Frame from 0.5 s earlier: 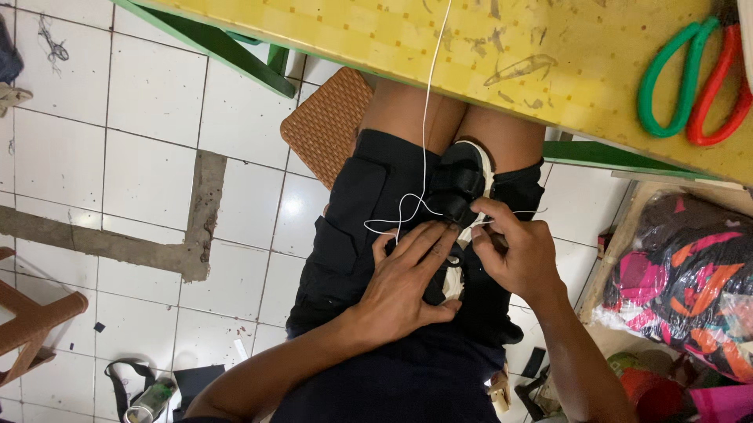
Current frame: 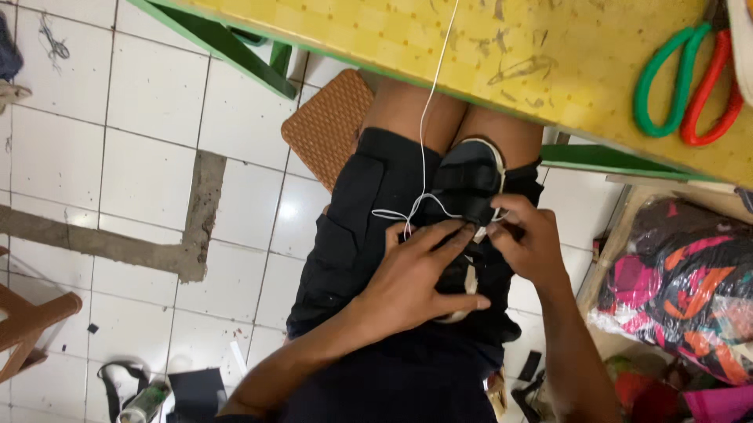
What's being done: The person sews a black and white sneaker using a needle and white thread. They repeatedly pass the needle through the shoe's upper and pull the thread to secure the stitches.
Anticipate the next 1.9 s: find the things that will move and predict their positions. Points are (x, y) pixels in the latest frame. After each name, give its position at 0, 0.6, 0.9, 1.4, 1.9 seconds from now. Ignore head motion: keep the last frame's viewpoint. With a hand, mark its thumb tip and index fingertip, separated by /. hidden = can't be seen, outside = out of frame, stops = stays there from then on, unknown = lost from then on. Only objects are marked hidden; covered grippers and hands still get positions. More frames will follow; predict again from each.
black and white sneaker: (464, 223) (466, 238) (463, 243) (463, 238) (467, 245)
left hand: (479, 303)/(472, 229) (475, 261)/(470, 265) (467, 236)/(475, 231) (463, 241)/(479, 234) (477, 238)/(479, 219)
right hand: (493, 223)/(490, 205) (493, 236)/(511, 238) (492, 245)/(503, 253) (493, 237)/(497, 244) (501, 235)/(529, 260)

